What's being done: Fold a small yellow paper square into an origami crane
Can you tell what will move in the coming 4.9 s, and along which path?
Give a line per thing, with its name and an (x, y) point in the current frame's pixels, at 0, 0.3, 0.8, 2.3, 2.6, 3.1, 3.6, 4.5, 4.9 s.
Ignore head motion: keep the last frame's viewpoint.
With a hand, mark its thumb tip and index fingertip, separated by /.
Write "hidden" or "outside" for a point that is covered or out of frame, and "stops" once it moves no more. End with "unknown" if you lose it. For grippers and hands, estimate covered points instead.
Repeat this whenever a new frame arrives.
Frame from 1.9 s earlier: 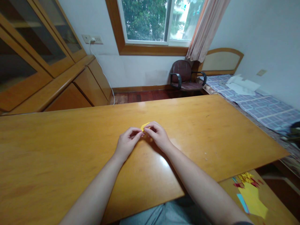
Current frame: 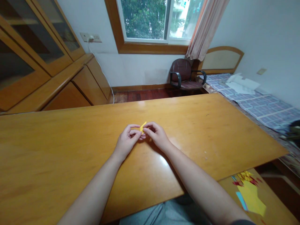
left hand: (143, 132)/(139, 128) (141, 131)/(138, 127) (141, 132)/(137, 127) (143, 133)/(139, 128) (143, 134)/(140, 128) (143, 133)/(140, 127) (144, 133)/(140, 127) (144, 134)/(142, 136) (143, 134)/(141, 136)

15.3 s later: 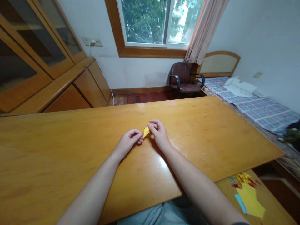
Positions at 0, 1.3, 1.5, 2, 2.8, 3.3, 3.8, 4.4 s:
small folded yellow paper: (146, 131) (146, 131) (147, 131) (147, 131) (142, 129) (140, 129) stops
right hand: (149, 125)/(150, 123) (149, 125)/(150, 122) (150, 124)/(151, 122) (150, 124)/(151, 122) (146, 127)/(147, 125) (145, 130)/(143, 127) (144, 131)/(141, 129) (143, 132)/(140, 129)

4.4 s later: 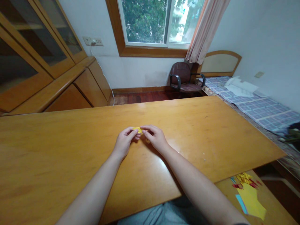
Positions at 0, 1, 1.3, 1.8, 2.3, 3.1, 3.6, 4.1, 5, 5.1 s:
right hand: (144, 132)/(140, 129) (142, 133)/(143, 133) stops

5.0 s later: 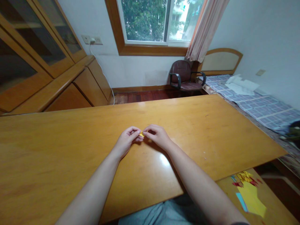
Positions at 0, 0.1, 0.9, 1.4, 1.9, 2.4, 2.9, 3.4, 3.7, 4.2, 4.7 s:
right hand: (144, 133)/(143, 134) (143, 133)/(143, 134) (144, 132)/(145, 133) (144, 132)/(146, 131) (144, 132)/(147, 130) (144, 132)/(147, 130) (145, 132)/(146, 128) stops

